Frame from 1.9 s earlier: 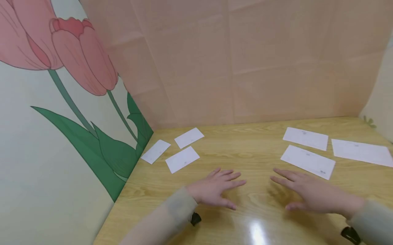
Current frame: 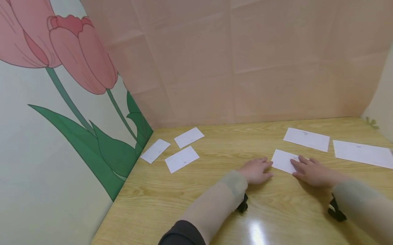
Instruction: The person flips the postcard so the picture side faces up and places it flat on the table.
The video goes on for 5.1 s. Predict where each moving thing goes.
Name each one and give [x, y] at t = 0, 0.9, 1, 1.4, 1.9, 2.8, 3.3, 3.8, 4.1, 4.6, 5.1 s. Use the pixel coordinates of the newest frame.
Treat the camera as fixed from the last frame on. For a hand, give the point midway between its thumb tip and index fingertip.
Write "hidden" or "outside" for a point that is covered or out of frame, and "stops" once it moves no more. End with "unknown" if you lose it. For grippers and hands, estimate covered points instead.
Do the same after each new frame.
red and white postcard with two lines of text: [294, 164] [263, 173] [257, 173] [249, 178] [245, 182] [243, 185] [243, 184] [243, 183] [243, 183] [241, 179] [241, 173]
left hand: [281, 169] [261, 170] [259, 171] [250, 177] [239, 182] [233, 181] [233, 181] [233, 180] [234, 179] [231, 173] [230, 168]
right hand: [299, 168] [271, 176] [268, 177] [263, 181] [264, 181] [264, 182] [264, 182] [264, 181] [264, 179] [264, 173] [265, 169]

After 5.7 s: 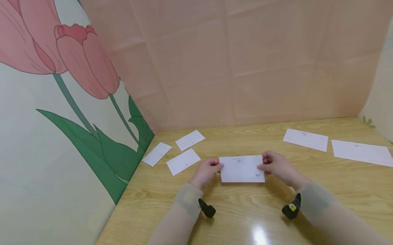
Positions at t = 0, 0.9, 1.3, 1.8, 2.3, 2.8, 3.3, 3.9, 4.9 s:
red and white postcard with two lines of text: [242, 169] [243, 162] [243, 163] [241, 162] [241, 164] [243, 172] [243, 174] stops
left hand: [231, 166] [227, 158] [231, 161] [232, 162] [232, 163] [232, 167] [233, 169] [234, 172] [248, 186]
right hand: [266, 164] [268, 161] [269, 166] [270, 165] [268, 156] [265, 167] [265, 171] [263, 173] [265, 175]

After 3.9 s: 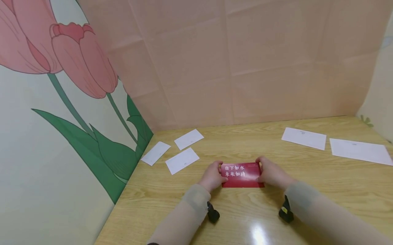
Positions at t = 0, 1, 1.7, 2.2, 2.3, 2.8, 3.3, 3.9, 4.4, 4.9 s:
red and white postcard with two lines of text: [241, 175] [242, 176] [238, 169] [234, 154] [234, 152] [231, 144] stops
red and white postcard with four lines of text: [304, 139] [304, 139] [304, 139] [304, 139] [304, 139] [304, 138] [302, 140] [293, 148] [285, 158] [269, 166]
left hand: [233, 171] [247, 185] [251, 188] [246, 169] [246, 165] [243, 155] unknown
right hand: [262, 172] [264, 174] [281, 156] [304, 150] [305, 149] [303, 148] [300, 152] [294, 165] [289, 178] [274, 188]

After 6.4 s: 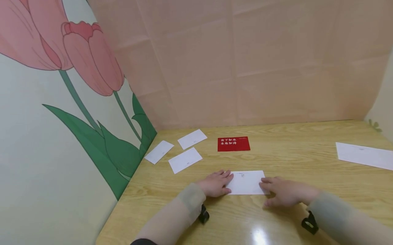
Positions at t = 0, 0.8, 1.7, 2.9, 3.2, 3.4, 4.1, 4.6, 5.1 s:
red and white postcard with four lines of text: [247, 182] [247, 183] [246, 183] [246, 182] [246, 182] [246, 181] [246, 175] [246, 170] [246, 168]
left hand: [240, 184] [241, 184] [238, 179] [237, 178] [236, 178] [237, 178] [237, 169] [238, 164] [238, 163]
right hand: [268, 195] [265, 181] [266, 180] [267, 179] [267, 179] [268, 178] [268, 169] [269, 165] [270, 166]

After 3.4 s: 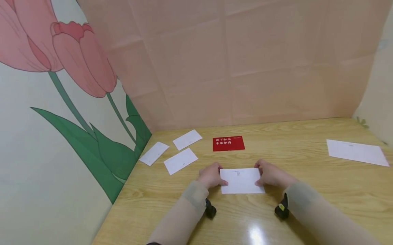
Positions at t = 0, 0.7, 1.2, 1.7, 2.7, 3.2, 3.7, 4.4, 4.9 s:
red and white postcard with four lines of text: [241, 180] [242, 175] [241, 169] [241, 168] [242, 165] [242, 164] [240, 163] [241, 170] [242, 173]
left hand: [232, 177] [233, 168] [233, 164] [233, 163] [228, 161] [230, 162] [229, 160] [231, 166] [233, 169]
right hand: [263, 177] [263, 168] [264, 164] [265, 165] [270, 165] [268, 166] [269, 158] [263, 164] [262, 169]

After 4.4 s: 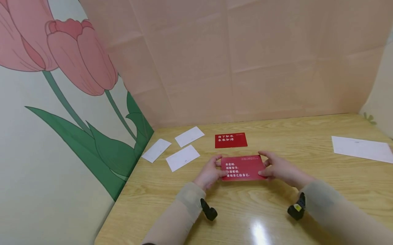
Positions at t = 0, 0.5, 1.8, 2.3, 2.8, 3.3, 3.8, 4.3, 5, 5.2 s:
red and white postcard with four lines of text: [243, 168] [244, 171] [244, 174] [245, 173] [256, 169] [268, 165] [276, 157] [278, 148] [276, 141] [276, 139]
white postcard: [183, 158] [183, 158] [183, 158] [183, 158] [183, 158] [183, 157] [191, 162] [212, 168] [238, 177] [242, 180]
left hand: [233, 164] [235, 167] [236, 169] [236, 170] [217, 162] [197, 164] [204, 174] [224, 182] [249, 193] [254, 197]
right hand: [265, 162] [265, 167] [266, 171] [247, 189] [259, 189] [271, 183] [279, 174] [282, 162] [280, 152] [279, 150]

